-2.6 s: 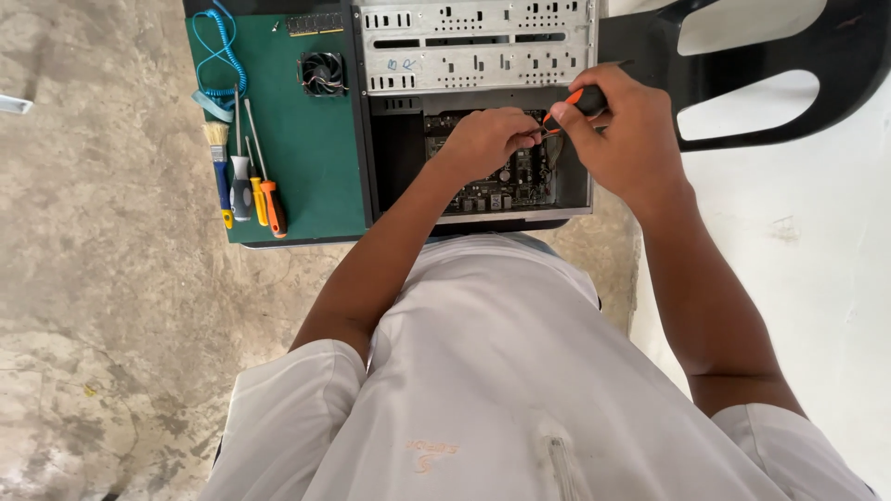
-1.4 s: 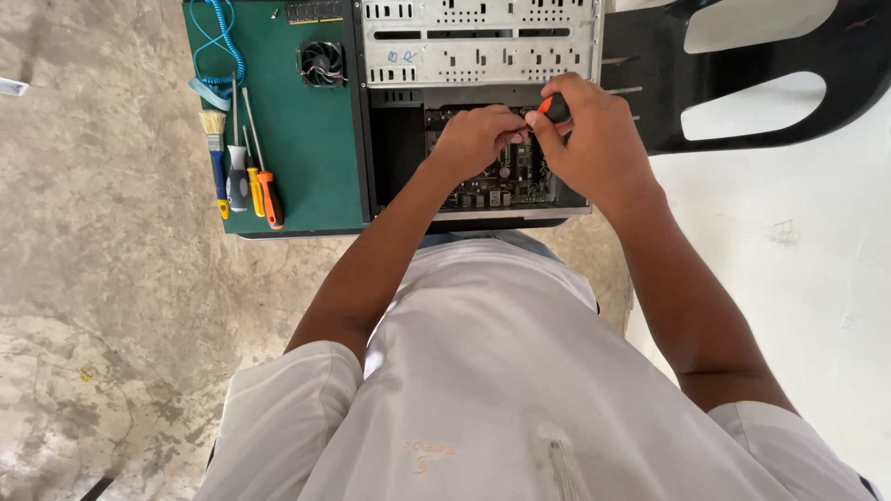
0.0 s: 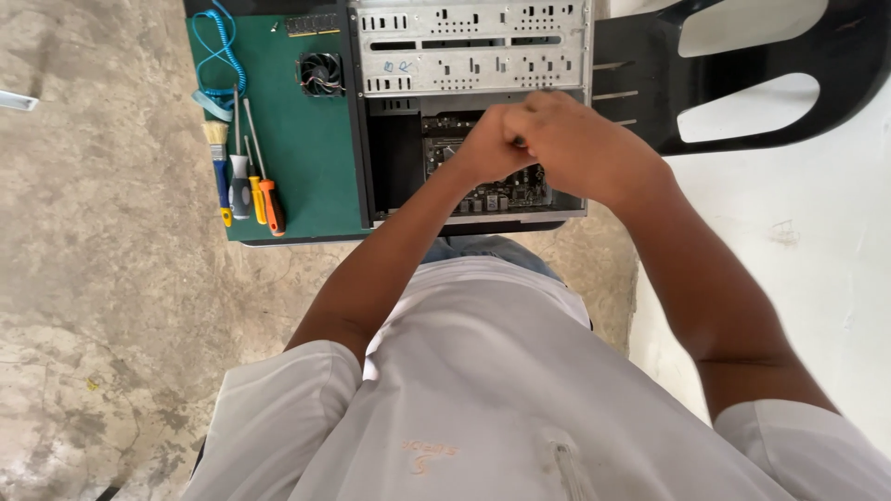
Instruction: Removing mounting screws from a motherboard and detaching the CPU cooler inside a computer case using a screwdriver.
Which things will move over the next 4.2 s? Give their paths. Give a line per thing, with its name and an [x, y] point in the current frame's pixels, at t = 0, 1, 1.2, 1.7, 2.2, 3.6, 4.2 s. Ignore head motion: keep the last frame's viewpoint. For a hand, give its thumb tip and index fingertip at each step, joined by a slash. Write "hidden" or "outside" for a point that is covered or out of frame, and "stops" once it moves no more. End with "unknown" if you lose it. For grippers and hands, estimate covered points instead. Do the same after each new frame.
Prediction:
left hand: [546, 150]/[533, 150] [554, 132]/[560, 130] [556, 130]/[560, 130] [547, 126]/[557, 119] [541, 125]/[553, 120] [551, 132]/[565, 132] [534, 134]/[544, 133]
right hand: [564, 158]/[523, 155] [518, 145]/[537, 117] [527, 131]/[540, 103] [523, 136]/[532, 106] [526, 130]/[532, 99] [525, 113]/[579, 81] [531, 142]/[525, 130]

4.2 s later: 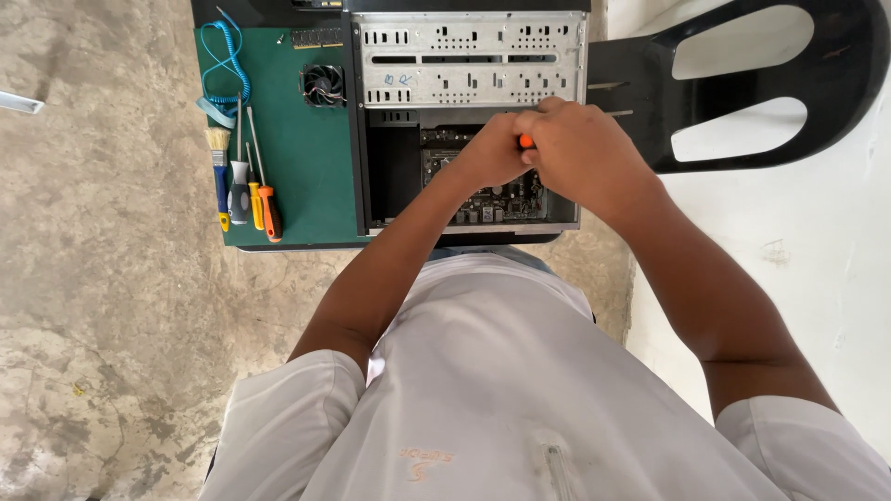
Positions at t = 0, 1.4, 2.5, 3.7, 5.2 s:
left hand: [533, 148]/[543, 147] [559, 140]/[542, 138] [546, 141]/[527, 146] [540, 142]/[536, 142] [539, 136]/[537, 135]
right hand: [530, 155]/[525, 143] [556, 164]/[502, 127] [546, 172]/[510, 129] [524, 135]/[546, 89] unknown

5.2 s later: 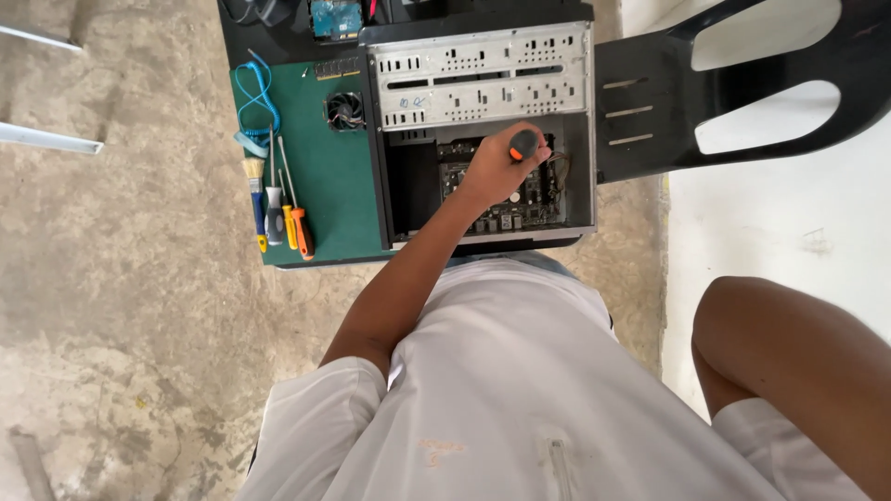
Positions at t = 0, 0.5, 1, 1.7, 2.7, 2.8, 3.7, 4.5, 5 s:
black and orange screwdriver: [521, 147] [521, 149] [518, 152] [524, 159] [586, 184] [588, 189] [573, 201] [542, 198] [533, 186]
left hand: [546, 144]/[545, 142] [547, 150]/[542, 152] [537, 150]/[532, 151] [528, 183]/[522, 154] [469, 194]/[479, 174] [470, 193]/[482, 168] [510, 194]/[508, 194] [508, 191]/[508, 191] [510, 195]/[515, 190]

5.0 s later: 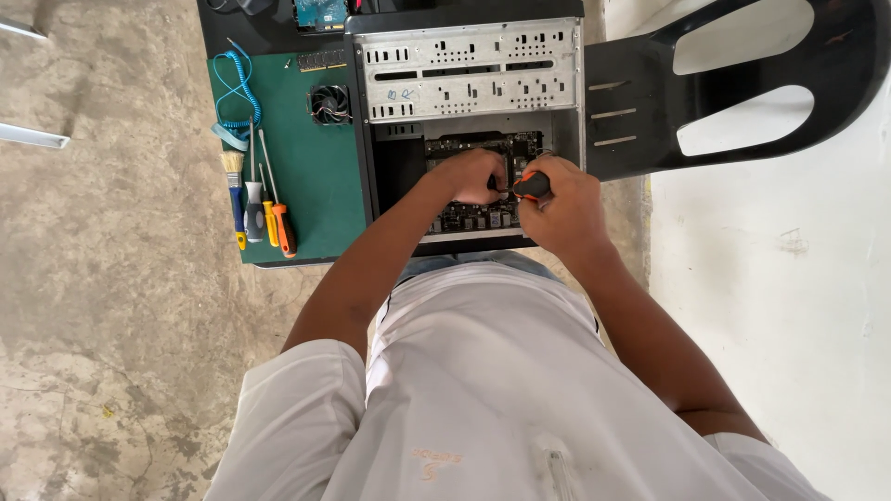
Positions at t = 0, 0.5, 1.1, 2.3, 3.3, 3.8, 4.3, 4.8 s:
left hand: [501, 196]/[506, 191] [511, 186]/[525, 177] [513, 190]/[515, 178] [511, 200]/[520, 194] [523, 198]/[526, 191] [516, 197]/[509, 188] [520, 203]/[525, 202] [518, 197]/[523, 184]
right hand: [534, 193]/[523, 175] [497, 189]/[541, 161] [524, 201]/[524, 189] [524, 220]/[533, 198] [530, 216]/[517, 179] [519, 211]/[521, 200] [518, 206]/[525, 194] [529, 202]/[524, 183]

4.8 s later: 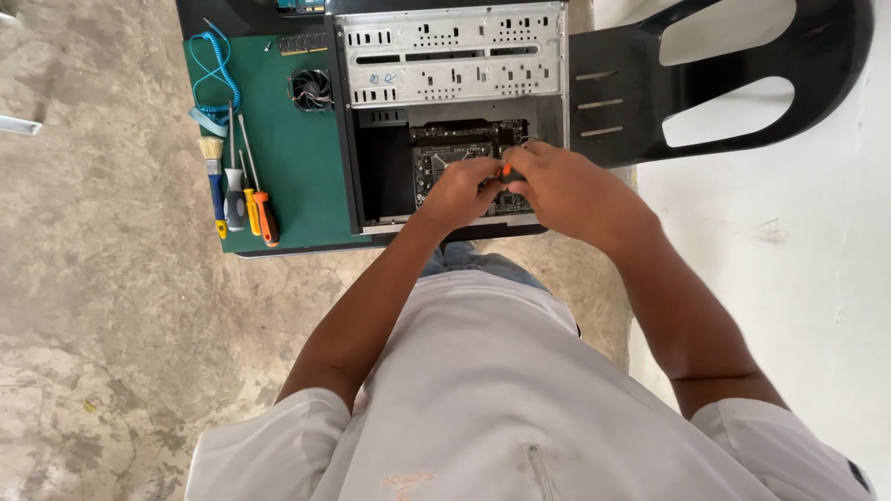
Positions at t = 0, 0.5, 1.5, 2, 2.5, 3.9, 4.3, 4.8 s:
black and orange screwdriver: [507, 171] [503, 166] [504, 170] [502, 181] [511, 185] [439, 173] stops
left hand: [505, 182]/[510, 168] [490, 173]/[497, 169] [505, 180]/[499, 176] [504, 183]/[503, 183] [506, 181]/[507, 175] [431, 183]/[437, 184] stops
right hand: [514, 184]/[510, 165] [495, 178]/[530, 166] [519, 198]/[509, 193] [505, 192]/[512, 185] [541, 189]/[484, 176] [417, 175]/[430, 167] stops

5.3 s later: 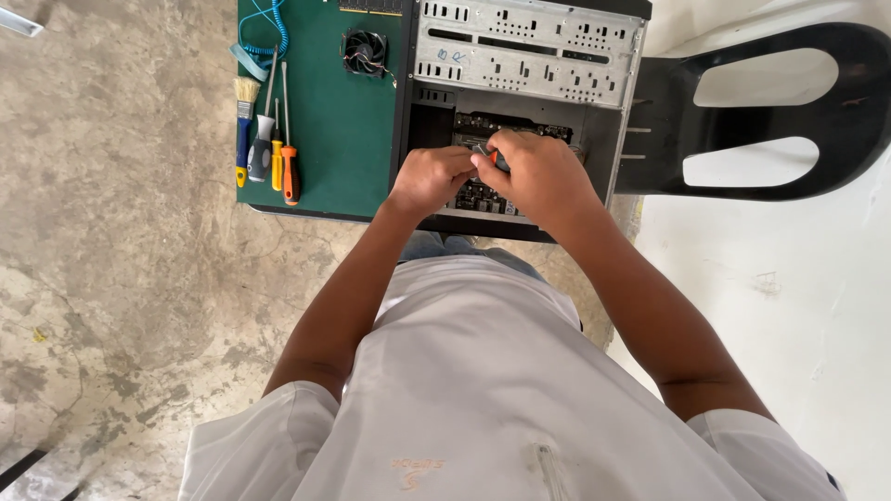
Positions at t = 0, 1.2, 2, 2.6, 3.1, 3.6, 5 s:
black and orange screwdriver: [493, 159] [501, 176] [492, 164] [489, 145] [478, 168] [484, 150] [502, 134]
left hand: [473, 166]/[474, 173] [513, 184]/[505, 168] [507, 175]/[493, 176] [504, 165]/[496, 140] [495, 167]/[499, 153] [485, 164]/[479, 168] [490, 163]/[489, 150]
right hand: [474, 157]/[495, 150] [508, 189]/[509, 178] [500, 191]/[499, 143] [467, 175]/[499, 129] [481, 156]/[500, 122] [475, 175]/[469, 101] [497, 137]/[518, 134]

